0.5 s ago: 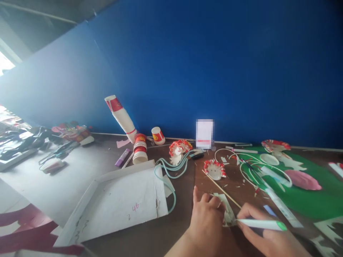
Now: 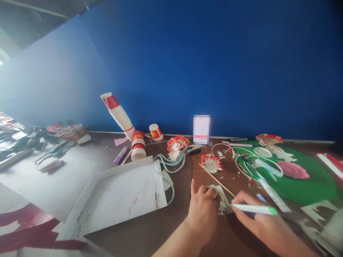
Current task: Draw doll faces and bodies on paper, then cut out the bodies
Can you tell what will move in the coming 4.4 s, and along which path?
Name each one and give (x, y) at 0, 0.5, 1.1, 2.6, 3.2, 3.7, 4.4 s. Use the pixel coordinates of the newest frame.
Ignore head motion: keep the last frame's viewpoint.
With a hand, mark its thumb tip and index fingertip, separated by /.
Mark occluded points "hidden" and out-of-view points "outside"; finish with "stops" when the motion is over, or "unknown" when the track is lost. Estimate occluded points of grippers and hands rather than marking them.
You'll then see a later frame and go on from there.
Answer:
white pen with green end: (254, 208) (251, 212) (246, 214) (251, 215) (247, 217) (252, 213) (245, 218)
right hand: (234, 206)/(238, 213) (231, 208)/(235, 212) (227, 210)/(229, 214) (228, 212)/(233, 216) (227, 214)/(231, 221) (230, 211)/(233, 215) (224, 215)/(226, 219)

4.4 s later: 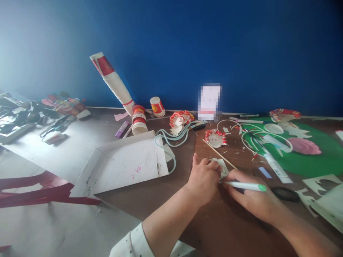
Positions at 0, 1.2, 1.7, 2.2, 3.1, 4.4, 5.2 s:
white pen with green end: (245, 186) (246, 183) (247, 183) (247, 183) (254, 179) (243, 181) (244, 182)
right hand: (224, 183)/(225, 186) (227, 182)/(229, 186) (228, 181)/(229, 185) (227, 182)/(229, 187) (230, 177)/(232, 181) (224, 179)/(224, 181) (224, 179)/(225, 183)

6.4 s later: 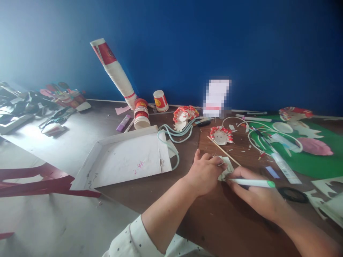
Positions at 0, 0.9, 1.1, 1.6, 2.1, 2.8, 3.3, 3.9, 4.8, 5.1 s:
white pen with green end: (252, 183) (253, 183) (253, 182) (255, 182) (249, 181) (244, 181) (257, 182) (248, 188) (246, 182) (245, 182)
left hand: (219, 173)/(226, 169) (218, 173)/(227, 170) (217, 173)/(226, 169) (217, 172)/(226, 168) (217, 173)/(226, 170) (217, 174)/(225, 169) (216, 175)/(227, 168) (207, 174)/(226, 155) (204, 172)/(223, 158) (205, 172)/(223, 158)
right hand: (229, 179)/(229, 183) (230, 179)/(233, 184) (231, 180)/(232, 184) (231, 177)/(232, 179) (228, 176)/(227, 178) (225, 176)/(221, 175) (233, 175)/(233, 174) (233, 181)/(231, 181) (226, 177)/(224, 176) (224, 178)/(223, 177)

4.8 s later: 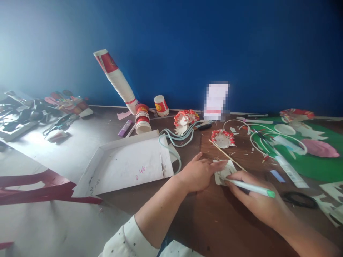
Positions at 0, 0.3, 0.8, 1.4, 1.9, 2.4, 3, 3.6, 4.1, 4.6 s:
right hand: (229, 181)/(227, 180) (228, 183)/(226, 182) (227, 183)/(226, 182) (227, 181)/(226, 181) (227, 180)/(226, 179) (228, 178)/(227, 178) (229, 176)/(229, 177) (230, 174)/(231, 174) (229, 177)/(229, 176) (229, 176)/(228, 175)

